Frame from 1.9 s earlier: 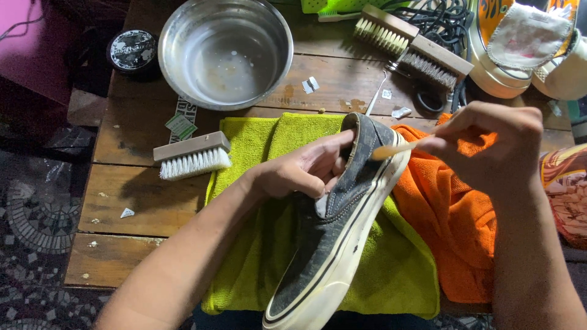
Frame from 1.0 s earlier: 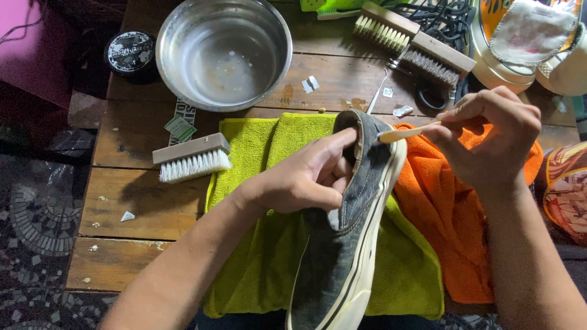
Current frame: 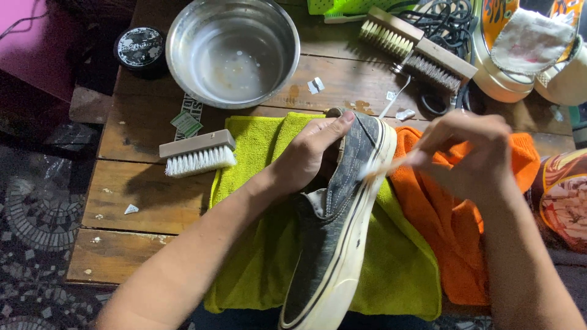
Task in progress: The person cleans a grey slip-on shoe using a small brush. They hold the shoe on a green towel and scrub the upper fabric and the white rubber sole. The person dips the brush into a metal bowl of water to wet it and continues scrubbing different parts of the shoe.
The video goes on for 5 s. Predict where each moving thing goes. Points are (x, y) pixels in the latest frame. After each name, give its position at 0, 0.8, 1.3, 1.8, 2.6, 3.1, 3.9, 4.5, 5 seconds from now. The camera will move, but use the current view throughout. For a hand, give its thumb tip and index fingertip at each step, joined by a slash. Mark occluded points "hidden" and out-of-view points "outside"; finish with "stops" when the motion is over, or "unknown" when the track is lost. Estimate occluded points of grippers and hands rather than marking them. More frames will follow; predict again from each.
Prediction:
grey slip-on shoe: (338, 225) (343, 220) (341, 220) (342, 226) (339, 230) (317, 217) (336, 228) (349, 229) (347, 228)
wooden toothbrush: (404, 162) (412, 145) (381, 186) (395, 153) (408, 152) (440, 114) (441, 170) (421, 153) (409, 139)
left hand: (351, 114)/(327, 145) (359, 122)/(330, 150) (362, 120)/(336, 153) (361, 122)/(331, 155) (368, 162)/(367, 171) (340, 107)/(331, 130) (376, 182)/(351, 175) (384, 190)/(378, 187) (383, 201)/(386, 185)
right hand: (401, 155)/(423, 156) (407, 145)/(430, 143) (379, 186)/(401, 183) (388, 157)/(414, 153) (400, 149)/(425, 144) (438, 100)/(449, 114) (471, 171)/(387, 145) (439, 149)/(385, 140) (399, 139)/(422, 139)

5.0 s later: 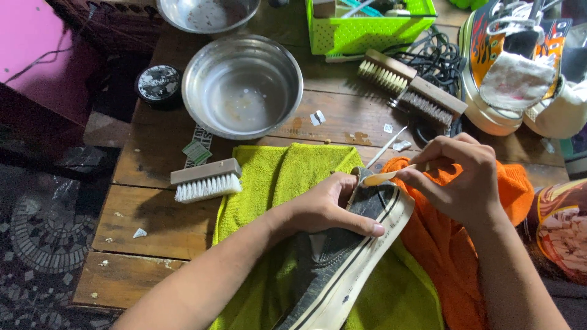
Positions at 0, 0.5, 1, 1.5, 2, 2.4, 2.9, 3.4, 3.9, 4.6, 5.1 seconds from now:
grey slip-on shoe: (347, 257) (345, 260) (343, 263) (338, 261) (338, 265) (335, 263) (344, 266) (346, 258) (349, 251) (351, 253) (349, 257)
wooden toothbrush: (405, 171) (405, 156) (309, 104) (294, 104) (308, 108) (344, 132) (393, 156) (420, 172) (417, 176) (411, 185) (401, 199)
left hand: (380, 232)/(384, 216) (378, 232)/(382, 212) (368, 232)/(367, 210) (363, 235)/(364, 216) (367, 238)/(362, 208) (366, 243)/(383, 215) (372, 241)/(380, 220) (372, 237)/(379, 208) (373, 236)/(388, 204) (373, 239)/(386, 207) (374, 238)/(374, 210)
right hand: (395, 172)/(417, 172) (403, 152)/(421, 162) (324, 109)/(316, 108) (307, 110)/(299, 107) (326, 114)/(310, 107) (351, 141)/(346, 133) (401, 164)/(398, 161) (426, 169)/(419, 163) (429, 175)/(426, 176) (420, 184)/(420, 178) (403, 203)/(425, 189)

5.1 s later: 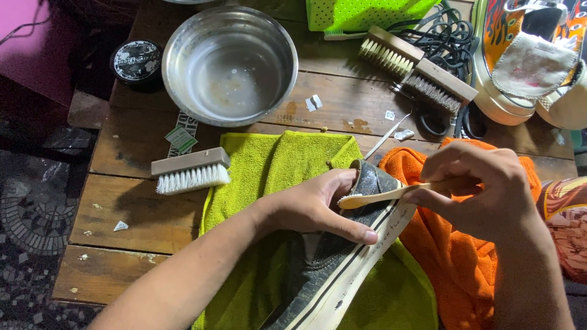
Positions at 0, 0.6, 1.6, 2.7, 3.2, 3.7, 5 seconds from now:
wooden toothbrush: (402, 192) (403, 196) (416, 169) (409, 157) (401, 165) (433, 179) (430, 185)
left hand: (372, 237)/(372, 203) (371, 238)/(372, 205) (370, 240)/(388, 198) (368, 239)/(383, 204) (365, 236)/(379, 201) (359, 235)/(370, 198) (357, 233)/(370, 201)
right hand: (403, 197)/(429, 182) (406, 197)/(430, 197) (418, 168)/(437, 174) (413, 155)/(441, 170) (406, 165)/(435, 185) (441, 184)/(457, 189) (436, 193)/(475, 193)

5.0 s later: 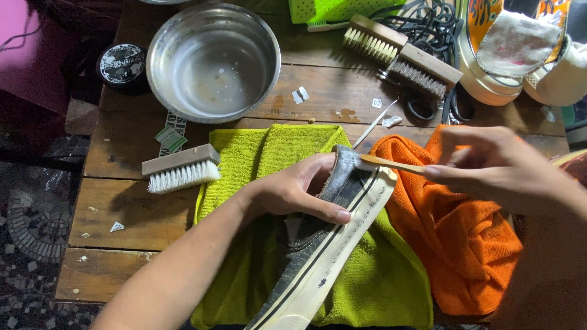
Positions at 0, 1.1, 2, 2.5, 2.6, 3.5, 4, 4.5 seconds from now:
wooden toothbrush: (417, 170) (423, 175) (418, 176) (411, 175) (414, 169) (404, 155) (397, 160) (383, 185)
left hand: (343, 220)/(358, 188) (349, 222)/(366, 184) (347, 220)/(368, 180) (348, 221)/(368, 181) (349, 220)/(379, 174) (348, 222)/(365, 182) (345, 222)/(370, 171) (348, 224)/(362, 188)
right hand: (423, 177)/(462, 174) (428, 180)/(460, 185) (424, 184)/(441, 187) (415, 183)/(429, 185) (418, 176)/(434, 177) (407, 159)/(434, 162) (400, 167)/(421, 172) (393, 188)/(421, 190)

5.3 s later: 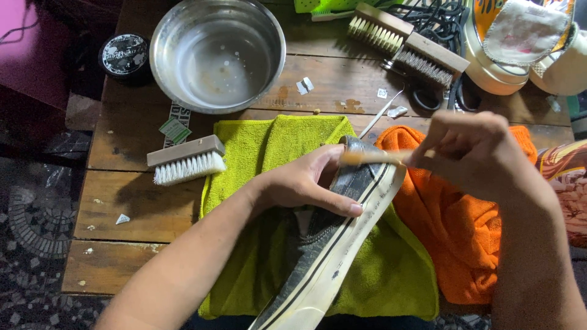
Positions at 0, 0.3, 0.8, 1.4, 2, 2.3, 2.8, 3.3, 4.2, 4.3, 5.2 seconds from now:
grey slip-on shoe: (333, 235) (331, 235) (332, 234) (332, 236) (326, 233) (316, 233) (323, 236) (327, 234) stops
wooden toothbrush: (396, 158) (394, 168) (410, 145) (407, 144) (415, 149) (415, 150) (426, 150) (415, 139) (415, 162) (416, 146) (411, 141)
left hand: (353, 213)/(376, 167) (357, 213)/(375, 170) (355, 212)/(364, 177) (356, 214)/(365, 177) (334, 226)/(369, 169) (313, 222)/(357, 162) (341, 222)/(367, 183) (347, 210)/(357, 178) (349, 211)/(368, 173) (349, 209)/(363, 175) (349, 211)/(363, 174)
right hand: (408, 162)/(425, 167) (408, 170)/(417, 170) (416, 150)/(445, 153) (412, 147)/(437, 154) (415, 152)/(434, 158) (415, 154)/(437, 159) (429, 155)/(457, 159) (420, 146)/(442, 147) (419, 168)/(433, 169) (420, 152)/(441, 154) (413, 147)/(441, 152)

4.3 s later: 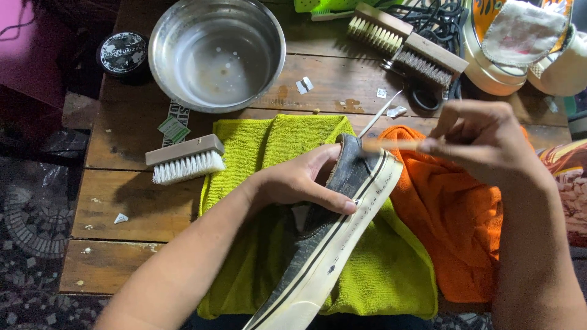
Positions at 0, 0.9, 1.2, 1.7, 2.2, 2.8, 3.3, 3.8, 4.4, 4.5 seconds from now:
wooden toothbrush: (417, 145) (412, 140) (415, 145) (423, 150) (394, 146) (398, 147) (424, 160) (432, 126) (371, 202) (384, 162)
left hand: (350, 208)/(363, 174) (350, 210)/(364, 173) (354, 212)/(365, 173) (351, 212)/(363, 175) (351, 212)/(362, 172) (354, 214)/(364, 170) (355, 217)/(371, 172) (330, 131)/(367, 151) (306, 100)/(373, 157) (305, 99)/(377, 151)
right hand: (420, 151)/(441, 153) (414, 146)/(442, 151) (421, 150)/(428, 153) (437, 156)/(435, 182) (402, 152)/(409, 184) (402, 154)/(425, 189) (430, 164)/(458, 196) (447, 132)/(438, 130) (371, 204)/(407, 193) (389, 162)/(425, 164)

